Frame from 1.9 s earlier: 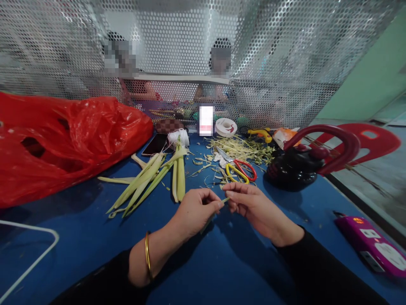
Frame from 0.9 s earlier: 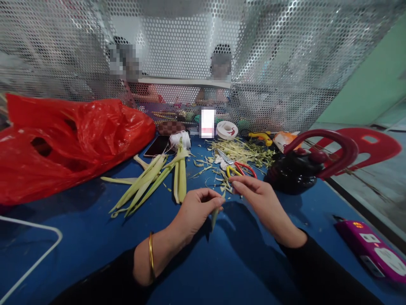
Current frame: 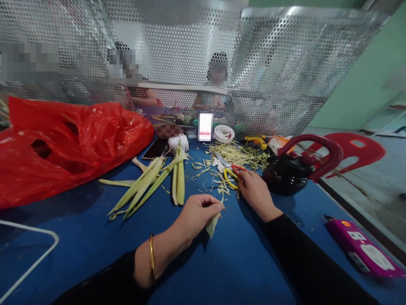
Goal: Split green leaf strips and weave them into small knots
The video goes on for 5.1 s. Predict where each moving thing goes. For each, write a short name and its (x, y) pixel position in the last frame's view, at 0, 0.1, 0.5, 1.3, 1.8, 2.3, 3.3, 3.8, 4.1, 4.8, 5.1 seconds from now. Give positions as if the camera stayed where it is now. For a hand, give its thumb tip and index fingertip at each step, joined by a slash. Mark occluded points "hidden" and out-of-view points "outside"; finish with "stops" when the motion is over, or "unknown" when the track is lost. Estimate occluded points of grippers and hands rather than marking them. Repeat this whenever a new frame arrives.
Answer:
small green leaf strip: (214, 222) (214, 222) (211, 216) (196, 193) (195, 194) (205, 200) (218, 208) (219, 197) (214, 188) (217, 190) (220, 193)
scissors with red and yellow handles: (230, 171) (229, 171) (236, 169) (238, 182) (231, 196) (242, 177) stops
left hand: (227, 205)/(224, 211) (226, 204)/(224, 210) (222, 199)/(220, 205) (206, 177)/(207, 178) (206, 178)/(207, 182) (213, 187)/(212, 189) (224, 203)/(221, 194) (220, 189)/(221, 206) (222, 196)/(217, 205) (221, 196)/(220, 203) (222, 196)/(221, 203)
right hand: (241, 181)/(237, 175) (240, 180)/(236, 175) (244, 178)/(242, 166) (232, 197)/(229, 175) (224, 205)/(221, 194) (244, 181)/(247, 175) (222, 195)/(226, 201) (225, 201)/(219, 206) (222, 208)/(215, 212) (222, 200)/(220, 205) (224, 197)/(227, 203)

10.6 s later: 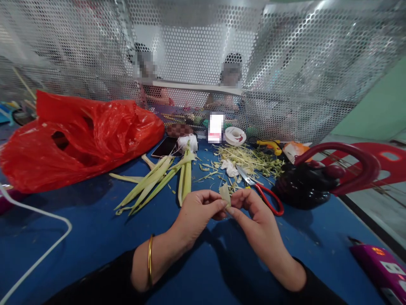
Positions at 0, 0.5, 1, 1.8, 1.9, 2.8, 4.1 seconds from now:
left hand: (230, 201)/(227, 204) (232, 215)/(230, 205) (231, 206)/(227, 202) (232, 201)/(225, 204) (231, 202)/(226, 203) (226, 207)/(223, 208) (232, 208)/(228, 204)
right hand: (230, 206)/(232, 202) (228, 206)/(232, 197) (235, 204)/(234, 209) (232, 203)/(231, 212) (232, 204)/(232, 213) (232, 210)/(222, 214) (229, 206)/(235, 210)

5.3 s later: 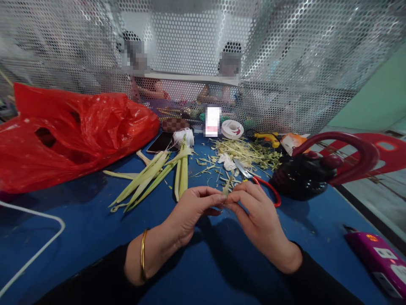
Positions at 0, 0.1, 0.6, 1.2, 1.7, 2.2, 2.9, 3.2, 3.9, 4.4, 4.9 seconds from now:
right hand: (229, 199)/(226, 204) (229, 198)/(227, 205) (229, 197)/(230, 205) (227, 202)/(223, 206) (228, 199)/(227, 207) (227, 202)/(232, 195) (230, 198)/(228, 199) (230, 199)/(227, 205) (229, 198)/(230, 207) (227, 199)/(229, 192) (227, 200)/(228, 200)

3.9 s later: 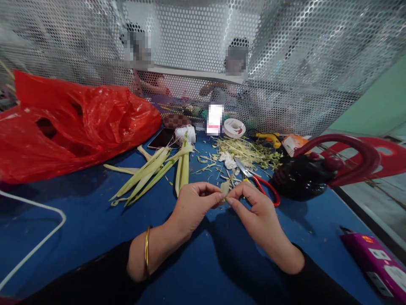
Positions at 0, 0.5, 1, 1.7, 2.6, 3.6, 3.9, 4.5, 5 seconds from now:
right hand: (229, 195)/(230, 204) (228, 196)/(230, 190) (228, 198)/(229, 197) (230, 195)/(228, 205) (228, 195)/(234, 204) (231, 195)/(228, 201) (231, 194)/(231, 202) (228, 195)/(232, 202) (229, 197)/(227, 196)

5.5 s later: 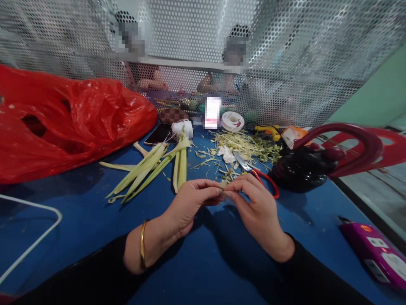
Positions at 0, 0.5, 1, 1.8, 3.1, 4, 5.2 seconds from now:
right hand: (228, 189)/(226, 194) (227, 188)/(227, 193) (227, 188)/(225, 191) (227, 191)/(224, 195) (224, 188)/(227, 192) (225, 189)/(226, 192) (225, 188)/(224, 186)

